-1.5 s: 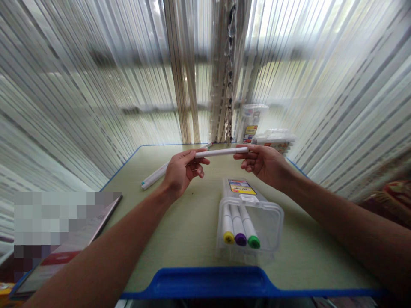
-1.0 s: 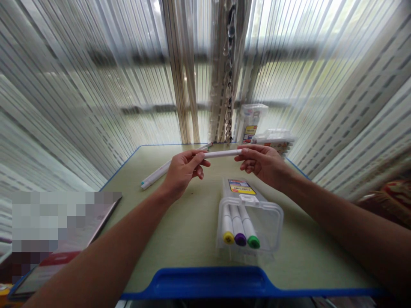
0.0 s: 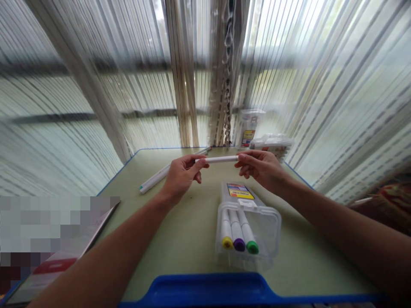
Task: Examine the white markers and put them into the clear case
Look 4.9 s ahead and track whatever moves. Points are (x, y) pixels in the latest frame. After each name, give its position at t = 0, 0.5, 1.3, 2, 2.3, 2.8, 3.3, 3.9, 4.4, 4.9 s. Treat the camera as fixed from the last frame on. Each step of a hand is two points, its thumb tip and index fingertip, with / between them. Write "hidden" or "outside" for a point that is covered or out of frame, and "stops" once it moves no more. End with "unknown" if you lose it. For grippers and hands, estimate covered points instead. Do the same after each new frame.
left hand: (209, 160)/(208, 159) (202, 156)/(206, 156) (202, 156)/(206, 157) (215, 168)/(208, 166) (211, 164)/(208, 163) (203, 157)/(206, 157) (198, 155)/(205, 155) (205, 157)/(206, 159) (215, 167)/(209, 168) (211, 162)/(208, 163)

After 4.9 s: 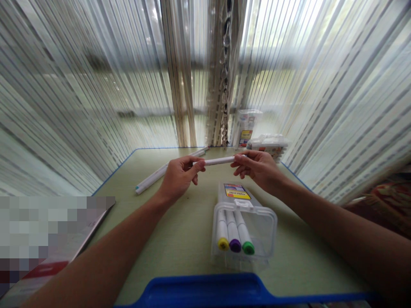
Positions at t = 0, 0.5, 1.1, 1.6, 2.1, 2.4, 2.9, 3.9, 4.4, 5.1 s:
left hand: (208, 162)/(206, 163) (201, 157)/(204, 158) (194, 156)/(201, 156) (200, 157)/(203, 157) (208, 163)/(204, 163) (211, 167)/(205, 168) (207, 161)/(204, 164) (197, 156)/(201, 157) (202, 158)/(202, 157) (210, 167)/(203, 167)

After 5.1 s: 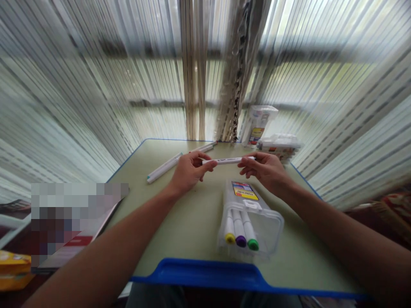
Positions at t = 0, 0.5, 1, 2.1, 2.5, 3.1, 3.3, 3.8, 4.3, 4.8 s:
left hand: (220, 164)/(211, 163) (210, 152)/(212, 157) (208, 152)/(212, 157) (219, 163)/(214, 164) (216, 159)/(212, 160) (208, 153)/(211, 155) (207, 153)/(211, 155) (215, 158)/(211, 158) (216, 162)/(211, 164) (212, 156)/(212, 158)
right hand: (242, 160)/(241, 161) (246, 155)/(241, 156) (249, 153)/(241, 154) (240, 161)/(241, 162) (242, 158)/(242, 160) (245, 153)/(241, 156) (247, 154)/(242, 154) (243, 158)/(242, 157) (241, 160)/(242, 161) (245, 156)/(243, 159)

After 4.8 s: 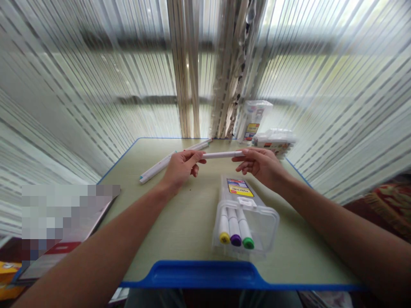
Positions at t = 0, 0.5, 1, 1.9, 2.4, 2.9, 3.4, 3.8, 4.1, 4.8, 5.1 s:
left hand: (206, 153)/(207, 156) (202, 149)/(205, 157) (208, 155)/(206, 160) (211, 158)/(209, 158) stops
right hand: (240, 152)/(238, 155) (240, 152)/(237, 155) (238, 153)/(237, 156) (237, 157)/(234, 156) stops

